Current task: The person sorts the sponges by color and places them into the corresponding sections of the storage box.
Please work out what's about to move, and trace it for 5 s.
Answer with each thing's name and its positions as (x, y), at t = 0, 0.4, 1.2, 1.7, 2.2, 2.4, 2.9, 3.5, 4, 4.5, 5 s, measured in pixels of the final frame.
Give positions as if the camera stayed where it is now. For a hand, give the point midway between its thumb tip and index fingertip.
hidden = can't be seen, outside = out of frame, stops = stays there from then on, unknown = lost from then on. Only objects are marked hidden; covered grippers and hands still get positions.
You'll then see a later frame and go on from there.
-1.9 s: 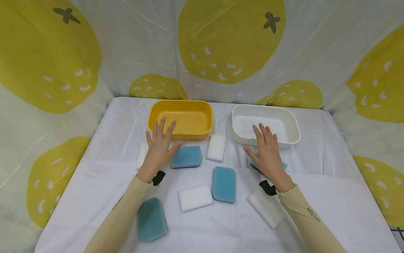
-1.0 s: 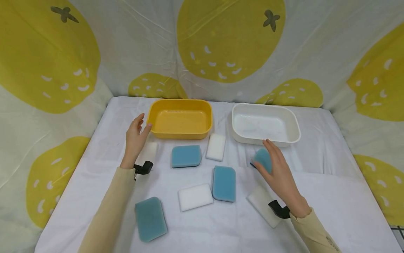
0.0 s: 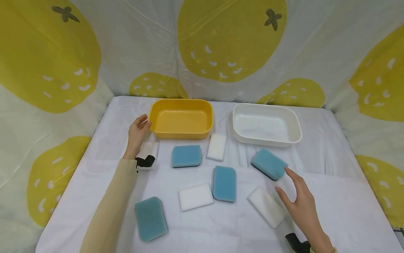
white sponge: (266, 207) (266, 207) (266, 207) (266, 206) (267, 201) (265, 193) (256, 176) (243, 162) (230, 151) (220, 143) (210, 136)
right hand: (286, 179) (286, 188) (273, 210) (273, 210) (275, 204) (273, 198) (266, 180) (255, 166) (241, 155) (230, 147) (220, 139)

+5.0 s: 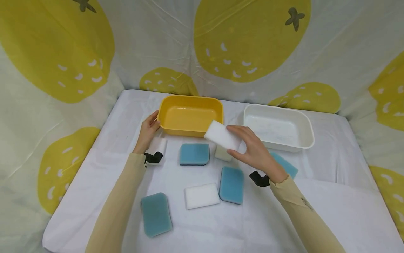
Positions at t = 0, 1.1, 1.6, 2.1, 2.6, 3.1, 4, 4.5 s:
white sponge: (223, 136) (210, 124) (206, 119) (201, 118) (198, 119) (198, 123) stops
right hand: (232, 140) (217, 126) (213, 120) (209, 118) (207, 119) (206, 123) (203, 125) (205, 119)

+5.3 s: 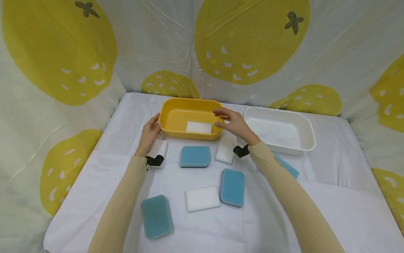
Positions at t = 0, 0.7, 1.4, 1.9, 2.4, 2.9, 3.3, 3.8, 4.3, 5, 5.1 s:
white sponge: (225, 150) (225, 150) (225, 150) (225, 150) (225, 149) (225, 148) (226, 146) (226, 145) (227, 143) (216, 129) (214, 128)
right hand: (218, 118) (229, 129) (234, 145) (232, 149) (232, 151) (232, 150) (232, 146) (233, 147) (233, 144) (222, 129) (220, 128)

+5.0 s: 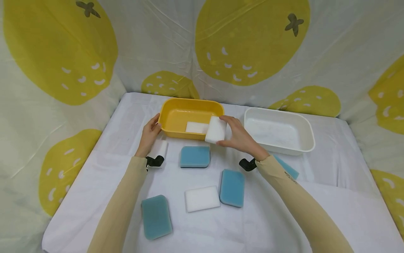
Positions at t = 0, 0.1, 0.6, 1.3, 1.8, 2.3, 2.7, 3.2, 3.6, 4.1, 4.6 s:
white sponge: (216, 130) (214, 129) (201, 119) (187, 116) (182, 117) (178, 117) stops
right hand: (222, 130) (220, 128) (207, 119) (193, 116) (188, 117) (183, 118) (182, 118) (181, 119) (182, 118) (181, 116) (189, 115)

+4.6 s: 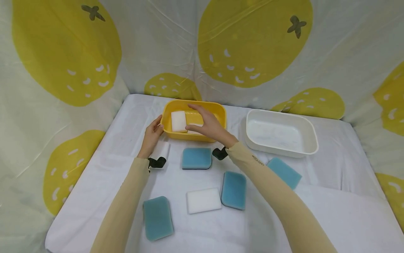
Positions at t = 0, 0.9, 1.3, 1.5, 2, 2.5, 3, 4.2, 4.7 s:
white sponge: (204, 201) (204, 201) (204, 201) (204, 201) (204, 201) (204, 201) (203, 201) (202, 172) (204, 149)
right hand: (191, 116) (219, 138) (221, 160) (220, 171) (211, 194) (208, 199) (209, 201) (210, 174) (212, 152)

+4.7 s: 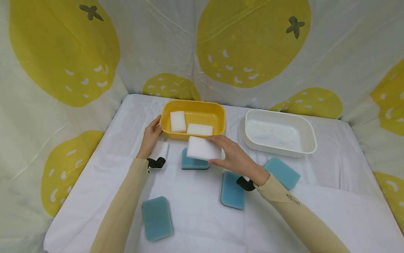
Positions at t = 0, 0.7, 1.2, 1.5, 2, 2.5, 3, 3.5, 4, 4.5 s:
white sponge: (204, 149) (203, 127) (202, 120) (201, 120) (200, 121) (199, 123) (202, 128) stops
right hand: (211, 152) (211, 129) (208, 122) (208, 121) (207, 122) (206, 123) (206, 125) (225, 108) (233, 111) (233, 114)

